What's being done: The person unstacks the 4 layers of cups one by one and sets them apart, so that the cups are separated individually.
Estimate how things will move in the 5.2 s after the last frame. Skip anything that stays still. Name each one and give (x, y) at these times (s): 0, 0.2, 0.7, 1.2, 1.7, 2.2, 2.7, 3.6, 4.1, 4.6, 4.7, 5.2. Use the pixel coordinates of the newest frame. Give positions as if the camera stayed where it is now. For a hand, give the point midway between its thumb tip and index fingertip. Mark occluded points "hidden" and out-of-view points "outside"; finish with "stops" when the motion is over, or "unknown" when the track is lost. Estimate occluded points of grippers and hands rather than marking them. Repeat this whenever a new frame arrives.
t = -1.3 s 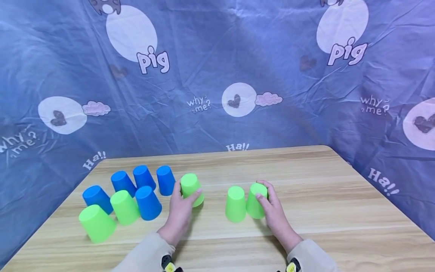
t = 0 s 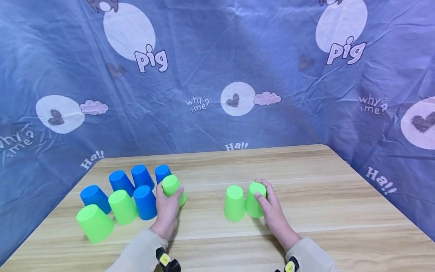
green plastic cup: (235, 203) (235, 203) (235, 203) (235, 203) (235, 203) (234, 202) (234, 202) (234, 202) (227, 203) (205, 207) (200, 208) (176, 211)
left hand: (174, 185) (175, 186) (174, 178) (206, 183) (235, 192) (241, 195) (243, 194) (244, 196) (235, 196) (211, 197) (205, 198) (181, 201)

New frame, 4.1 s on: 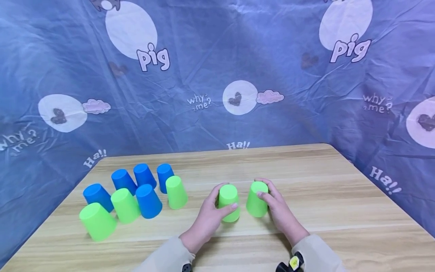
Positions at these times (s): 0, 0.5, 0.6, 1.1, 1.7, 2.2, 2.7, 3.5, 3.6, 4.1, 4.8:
green plastic cup: (229, 202) (207, 206) (202, 207) (178, 209) (165, 212) stops
green plastic cup: (258, 199) (258, 199) (258, 199) (258, 199) (257, 199) (258, 199) (257, 197) (241, 181) (238, 180) (225, 177) (202, 173)
left hand: (237, 195) (214, 196) (207, 197) (183, 199) (168, 203) (166, 206) stops
right hand: (261, 188) (260, 189) (260, 189) (262, 190) (261, 191) (262, 193) (261, 191) (244, 173) (242, 173) (227, 170) (203, 165)

